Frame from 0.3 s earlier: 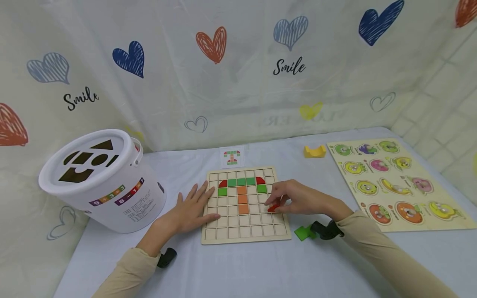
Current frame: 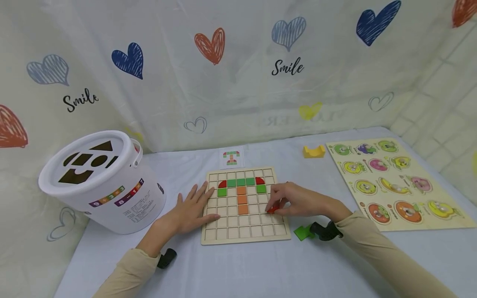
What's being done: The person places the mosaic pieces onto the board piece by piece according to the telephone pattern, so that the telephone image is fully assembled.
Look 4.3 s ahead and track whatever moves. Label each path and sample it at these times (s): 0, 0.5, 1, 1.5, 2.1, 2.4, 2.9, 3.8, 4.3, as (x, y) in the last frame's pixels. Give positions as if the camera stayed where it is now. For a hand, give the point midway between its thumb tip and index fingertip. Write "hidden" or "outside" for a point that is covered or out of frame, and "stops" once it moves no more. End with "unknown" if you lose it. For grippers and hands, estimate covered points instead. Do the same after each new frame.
red quarter-circle mosaic piece: (272, 209) (270, 210) (264, 203) (254, 206) (253, 209) stops
right hand: (278, 215) (275, 215) (268, 210) (256, 209) (255, 209) (256, 210) (257, 210) (291, 190) (293, 192)

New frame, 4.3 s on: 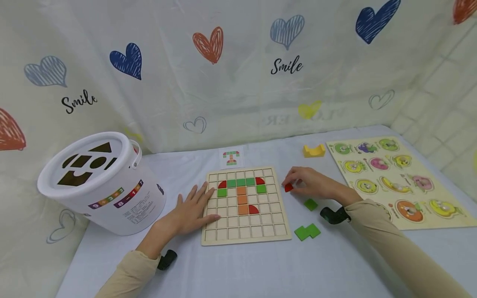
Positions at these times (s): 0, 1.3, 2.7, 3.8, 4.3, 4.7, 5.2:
red quarter-circle mosaic piece: (288, 188) (274, 187) (233, 212) stops
right hand: (293, 192) (280, 190) (238, 212) (236, 213) (241, 216) (285, 209) (312, 211)

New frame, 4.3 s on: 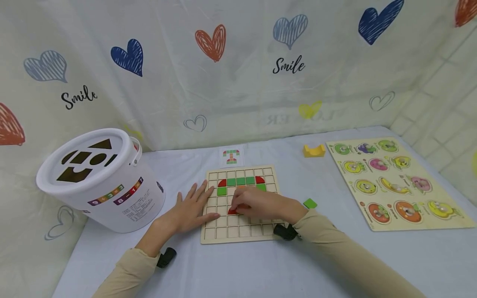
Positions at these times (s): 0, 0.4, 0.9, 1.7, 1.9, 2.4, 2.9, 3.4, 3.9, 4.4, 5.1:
green square mosaic piece: (310, 204) (311, 203) (311, 203) (312, 205) (313, 205) (297, 200) (251, 211) (233, 219) stops
right hand: (242, 214) (286, 208) (312, 210) (315, 209) (316, 209) (302, 203) (256, 212) (237, 220) stops

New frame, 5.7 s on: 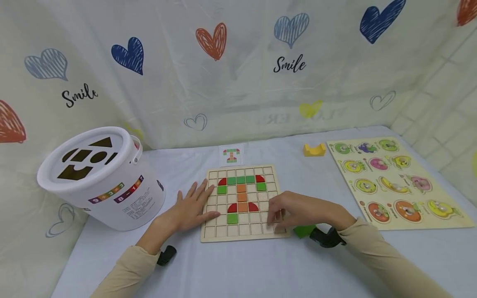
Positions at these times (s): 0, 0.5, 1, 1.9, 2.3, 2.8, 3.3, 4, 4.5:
green square mosaic piece: (301, 231) (300, 230) (303, 227) (296, 228) (266, 220) (246, 218) stops
right hand: (278, 231) (300, 236) (305, 232) (300, 231) (271, 221) (251, 216) (247, 216) (247, 219) (249, 220)

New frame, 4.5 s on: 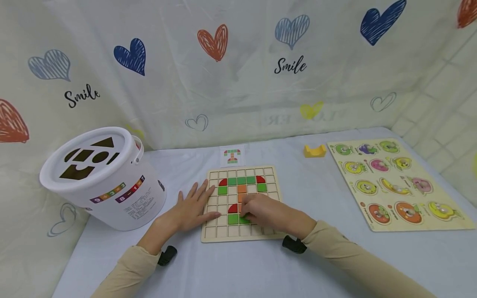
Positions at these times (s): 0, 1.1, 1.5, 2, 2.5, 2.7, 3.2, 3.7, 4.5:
green square mosaic piece: (315, 231) (315, 231) (316, 230) (311, 226) (282, 218) (269, 216) (257, 216) (255, 218) hidden
right hand: (250, 220) (309, 237) (317, 236) (315, 233) (288, 223) (276, 218) (262, 217) (259, 218) unknown

